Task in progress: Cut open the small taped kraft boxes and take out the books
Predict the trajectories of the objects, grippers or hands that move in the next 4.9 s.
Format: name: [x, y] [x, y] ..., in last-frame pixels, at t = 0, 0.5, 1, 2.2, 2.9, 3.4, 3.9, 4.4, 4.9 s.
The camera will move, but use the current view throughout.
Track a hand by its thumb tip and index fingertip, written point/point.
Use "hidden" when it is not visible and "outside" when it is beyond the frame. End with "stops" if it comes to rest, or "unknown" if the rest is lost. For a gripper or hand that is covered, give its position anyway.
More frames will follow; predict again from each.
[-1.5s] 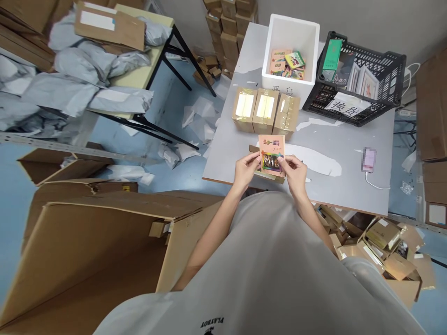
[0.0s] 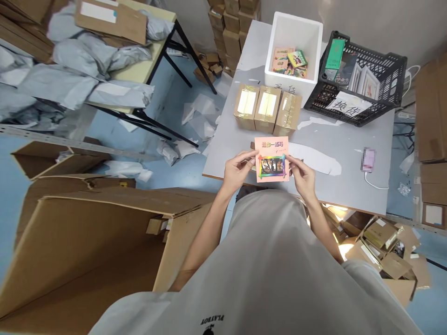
pink picture book: [272, 159] [272, 156] [281, 151] [281, 66] stops
opened small kraft box: [254, 160] [254, 160] [254, 160] [254, 160] [272, 154] [346, 210] [428, 271] hidden hidden
left hand: [259, 160]/[258, 154] [258, 152]/[259, 155] [289, 168]/[298, 160] [237, 62]/[230, 48] [250, 148]/[251, 154] [315, 186]/[310, 184] [407, 255]/[404, 247] [361, 219]/[357, 218] [321, 196]/[309, 194]
right hand: [289, 163]/[283, 158] [283, 160]/[280, 163] [276, 156]/[267, 165] [310, 103]/[312, 97] [290, 169]/[288, 169] [338, 232]/[330, 226] [383, 281]/[373, 271] [369, 213]/[361, 211] [357, 159]/[360, 153]

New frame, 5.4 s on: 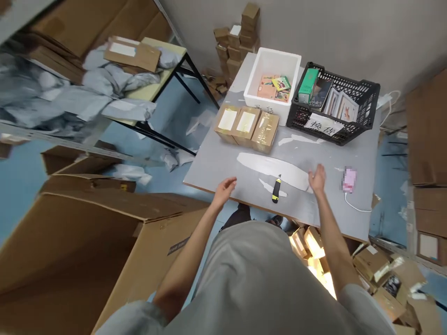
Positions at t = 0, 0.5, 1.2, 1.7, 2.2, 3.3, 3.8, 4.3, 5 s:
small taped kraft box: [227, 122] [227, 123] [213, 137] [242, 177] [241, 180] [242, 175] [241, 181] [243, 177] [243, 174]
left hand: [239, 180]/[236, 178] [238, 131]/[226, 119] [209, 151]/[193, 132] [225, 185]/[240, 166] [227, 187]/[227, 175] [222, 181]/[224, 179] [218, 175]/[223, 176] [226, 186]/[228, 180] [222, 186]/[226, 181]
right hand: [310, 171]/[317, 164] [246, 163]/[257, 156] [239, 171]/[250, 164] [248, 189]/[255, 183] [251, 191]/[256, 184] [251, 186]/[257, 184] [260, 182]/[260, 184] [250, 188]/[256, 183] [252, 189]/[255, 186]

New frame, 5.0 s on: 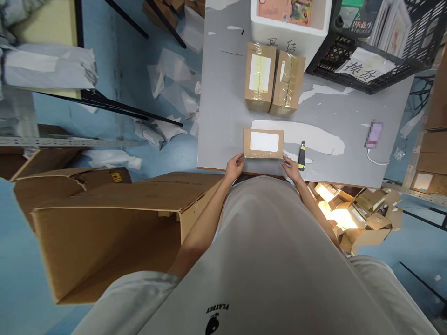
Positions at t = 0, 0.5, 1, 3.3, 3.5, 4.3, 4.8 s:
small taped kraft box: [263, 144] [260, 152] [269, 153] [268, 152] [277, 152] [269, 153] [247, 160]
left hand: [245, 161]/[245, 154] [241, 155]/[240, 150] [246, 151]/[243, 147] [248, 156]/[250, 151] [266, 159]/[270, 154] [251, 153]/[249, 146] [234, 146]/[227, 140]
right hand: [279, 160]/[279, 155] [280, 154]/[278, 149] [286, 155]/[284, 152] [285, 155]/[282, 154] [296, 154]/[298, 152] [286, 155]/[284, 155] [265, 157]/[262, 151]

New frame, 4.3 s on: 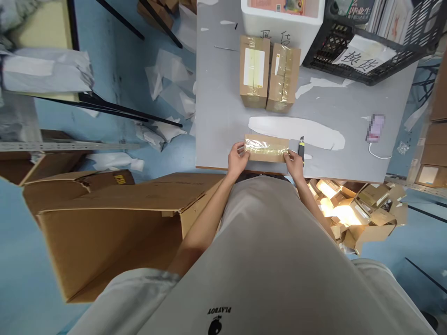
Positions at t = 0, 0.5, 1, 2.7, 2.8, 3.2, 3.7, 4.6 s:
small taped kraft box: [267, 149] [244, 157] [229, 156] [257, 151] stops
small taped kraft box: [254, 72] [254, 72] [254, 72] [289, 76] stops
small taped kraft box: [283, 77] [283, 77] [283, 77] hidden [316, 77] stops
black and yellow utility knife: [301, 149] [301, 149] [301, 149] [301, 149] [301, 149] [301, 145] [276, 140] [240, 147]
left hand: [249, 150]/[247, 142] [231, 143]/[224, 137] [207, 146]/[205, 149] [279, 97]/[275, 91] [270, 101]/[266, 95] [238, 142]/[232, 136] [240, 153]/[241, 142] [241, 155]/[243, 142]
right hand: [284, 150]/[282, 151] [262, 153]/[259, 148] [249, 150]/[251, 152] unknown

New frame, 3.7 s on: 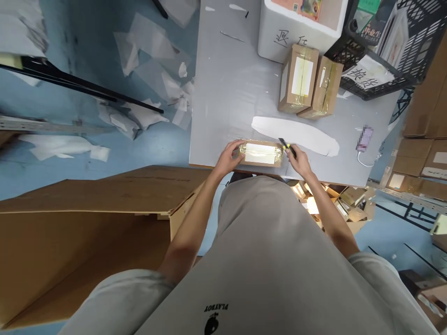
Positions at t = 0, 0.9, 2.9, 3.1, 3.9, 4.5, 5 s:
small taped kraft box: [261, 154] [261, 153] [274, 152] [276, 150] stops
black and yellow utility knife: [288, 148] [255, 152] hidden [304, 146] [272, 159] [270, 166] [274, 164]
left hand: [244, 155]/[245, 143] [246, 157]/[247, 143] [260, 150]/[257, 140] [261, 143]/[262, 140] [272, 143]/[268, 140] [264, 141]/[266, 138] [264, 143]/[264, 140]
right hand: [286, 150]/[284, 150] [255, 156]/[257, 154] unknown

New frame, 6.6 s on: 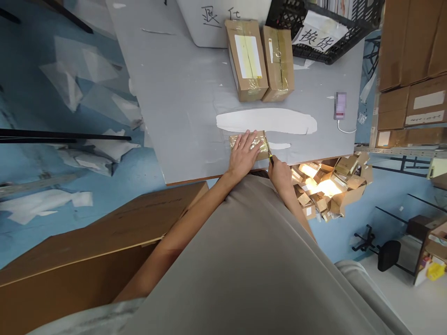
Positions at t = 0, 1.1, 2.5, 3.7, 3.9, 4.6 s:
black and yellow utility knife: [270, 154] [270, 143] [278, 147] [276, 136] [272, 139] [238, 159]
left hand: [263, 149]/[266, 142] [226, 156]/[220, 145] [226, 157]/[221, 142] [231, 147]/[229, 136] [228, 141]/[231, 137] [236, 144]/[232, 140]
right hand: [272, 163]/[271, 160] [267, 144]/[266, 141] [272, 149]/[269, 148] [263, 139]/[268, 143] [261, 141]/[265, 144] [236, 164]/[237, 154]

